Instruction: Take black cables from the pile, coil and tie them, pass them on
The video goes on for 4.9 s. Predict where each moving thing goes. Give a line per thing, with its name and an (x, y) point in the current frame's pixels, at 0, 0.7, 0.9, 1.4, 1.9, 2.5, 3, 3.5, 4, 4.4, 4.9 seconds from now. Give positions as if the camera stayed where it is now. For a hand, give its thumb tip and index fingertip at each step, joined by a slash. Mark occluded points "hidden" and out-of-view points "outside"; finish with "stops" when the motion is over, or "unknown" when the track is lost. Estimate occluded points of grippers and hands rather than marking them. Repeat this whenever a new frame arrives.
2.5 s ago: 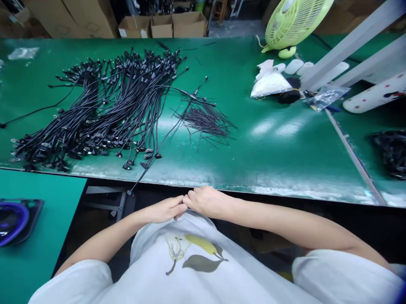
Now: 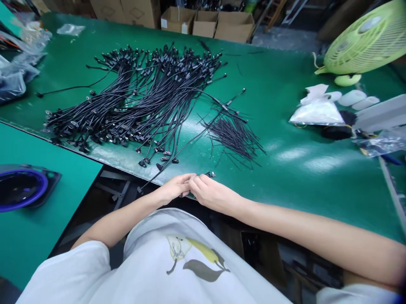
black cable: (198, 178) (188, 173) (192, 173) (184, 181) (184, 164) (243, 189) outside outside stops
black cable: (192, 141) (192, 141) (192, 141) (192, 141) (192, 141) (192, 141) (191, 137) (178, 171) (193, 102) (181, 162) (154, 151)
left hand: (199, 186)/(200, 184) (188, 166)/(201, 170) (191, 172)/(204, 190) (181, 168)/(199, 187) (190, 173)/(192, 171) (203, 193)/(205, 189) (153, 184)/(154, 175) (160, 207)/(159, 219) (141, 171)/(140, 179) (173, 176)/(179, 178) (128, 161)/(140, 153)
right hand: (195, 191)/(193, 186) (195, 170)/(196, 180) (204, 171)/(201, 177) (192, 178)/(194, 184) (202, 179)/(200, 174) (244, 172)/(232, 170) outside/(397, 196) (207, 134)/(204, 132) (249, 68)/(258, 76) (199, 183)/(202, 183) (227, 155)/(221, 154)

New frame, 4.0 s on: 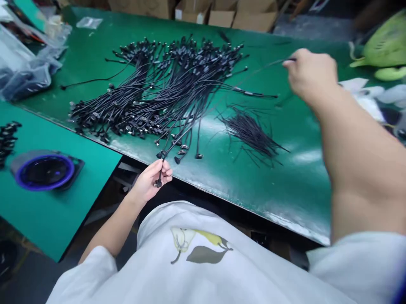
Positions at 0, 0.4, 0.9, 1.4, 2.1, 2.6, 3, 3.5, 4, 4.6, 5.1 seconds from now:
black cable: (213, 95) (196, 156) (170, 143) (192, 167) (194, 172) (194, 179) (195, 184) (201, 184) (205, 188) (197, 191) (198, 167)
left hand: (163, 161)/(162, 169) (195, 167)/(200, 169) (153, 150)/(164, 143) (187, 163)/(193, 158) (202, 175)/(202, 180) (206, 198)/(208, 188) (210, 204)/(211, 198) (219, 202)/(214, 202) (212, 190)/(207, 199) (209, 193)/(202, 199) (212, 171)/(207, 177)
right hand: (282, 57)/(288, 66) (221, 175)/(222, 176) (250, 149)/(241, 149) (228, 202)/(230, 207) (220, 159)/(206, 163) (206, 169)/(190, 178) (205, 174)/(194, 181) (213, 167)/(208, 168) (224, 170)/(216, 172) (212, 194)/(211, 195) (276, 143)/(271, 143)

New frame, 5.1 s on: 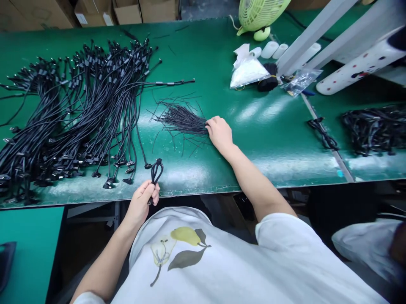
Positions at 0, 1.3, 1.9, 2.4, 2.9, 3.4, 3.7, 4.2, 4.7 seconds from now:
black cable: (155, 177) (132, 204) (129, 221) (64, 253) (74, 268) (134, 201) (158, 187) (301, 128) (300, 148)
black twist tie: (206, 126) hidden hidden hidden (142, 195) (158, 173) (169, 173) hidden hidden
left hand: (156, 183)/(157, 189) (158, 185)/(165, 185) (162, 191)/(168, 189) (137, 173)/(150, 165) (122, 176)/(152, 189) (159, 181)/(159, 165) (180, 191)/(171, 165) (153, 172)/(150, 167) (137, 184)/(134, 180)
right hand: (207, 126)/(205, 126) (159, 194)/(157, 190) (163, 196)/(166, 191) (148, 180)/(152, 183) (148, 190)/(156, 195) (160, 171)/(159, 177) (173, 174)/(167, 178) (300, 134)/(295, 136) (192, 139)/(189, 121)

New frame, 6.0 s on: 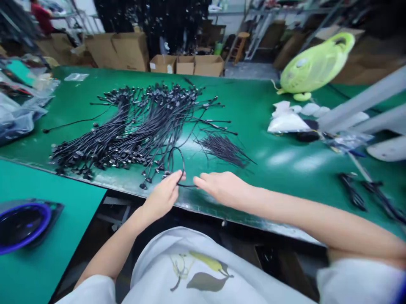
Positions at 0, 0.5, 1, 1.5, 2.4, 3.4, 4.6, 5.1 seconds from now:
black cable: (181, 157) (160, 156) (183, 182) (184, 189) (180, 199) (193, 222) (198, 187) (190, 207)
left hand: (176, 185)/(181, 176) (144, 172)/(150, 166) (191, 190)/(192, 194) (190, 193)/(193, 199) (193, 200)/(193, 212) (204, 222)/(199, 228) (207, 187)/(210, 185) (202, 203)/(196, 209)
right hand: (214, 181)/(210, 184) (223, 163)/(218, 161) (195, 186)/(197, 178) (197, 173)/(189, 175) (190, 202)/(190, 196) (207, 221)/(208, 224) (210, 192)/(206, 193) (200, 209)/(197, 207)

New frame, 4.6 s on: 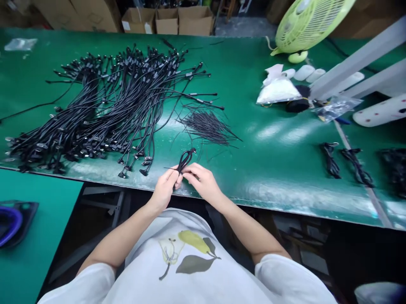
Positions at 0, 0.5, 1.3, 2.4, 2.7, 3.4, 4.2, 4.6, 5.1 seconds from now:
black cable: (182, 166) (163, 196) (140, 177) (168, 163) (173, 162) (171, 174) (316, 152) (332, 153) (332, 153)
black twist tie: (175, 169) (167, 170) (154, 172) hidden hidden hidden hidden hidden hidden
left hand: (180, 169)/(185, 166) (177, 186)/(172, 192) (147, 161)/(165, 162) (171, 181)/(167, 160) (165, 170)/(169, 154) (173, 180)/(164, 168) (151, 175)/(150, 167) (144, 169)/(144, 159) (135, 150)/(137, 149)
right hand: (184, 174)/(181, 175) (174, 193)/(173, 190) (158, 171)/(163, 176) (168, 172)/(168, 168) (175, 173)/(174, 173) (174, 181)/(176, 177) (310, 156)/(310, 152) (258, 143)/(254, 139) (178, 128)/(175, 130)

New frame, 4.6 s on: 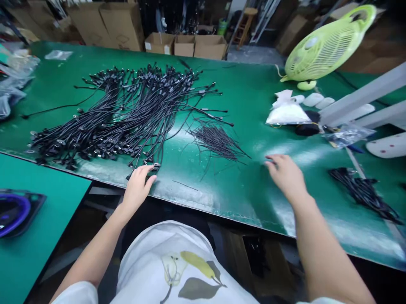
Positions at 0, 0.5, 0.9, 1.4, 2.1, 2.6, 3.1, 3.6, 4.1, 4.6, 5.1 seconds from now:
black cable: hidden hidden (152, 118) (143, 78) (170, 155) (155, 149) (165, 178) (169, 176) (174, 186) (180, 190) (177, 203)
left hand: (153, 174)/(154, 165) (146, 155)/(147, 154) (132, 150)/(137, 145) (114, 116)/(120, 118) (143, 141)/(144, 149) (124, 160)/(140, 161) (161, 175)/(168, 173) (161, 177)/(168, 188) (179, 196)/(183, 201) (180, 195)/(176, 205) (182, 203)/(178, 212)
right hand: (267, 162)/(264, 158) (189, 139)/(186, 141) (150, 118)/(149, 117) (159, 59)/(158, 64) (197, 175)/(199, 177) (204, 145)/(202, 144) (175, 198)/(178, 200) (176, 162)/(177, 172) (180, 167)/(170, 175) (188, 160)/(177, 169) (178, 204)/(184, 204)

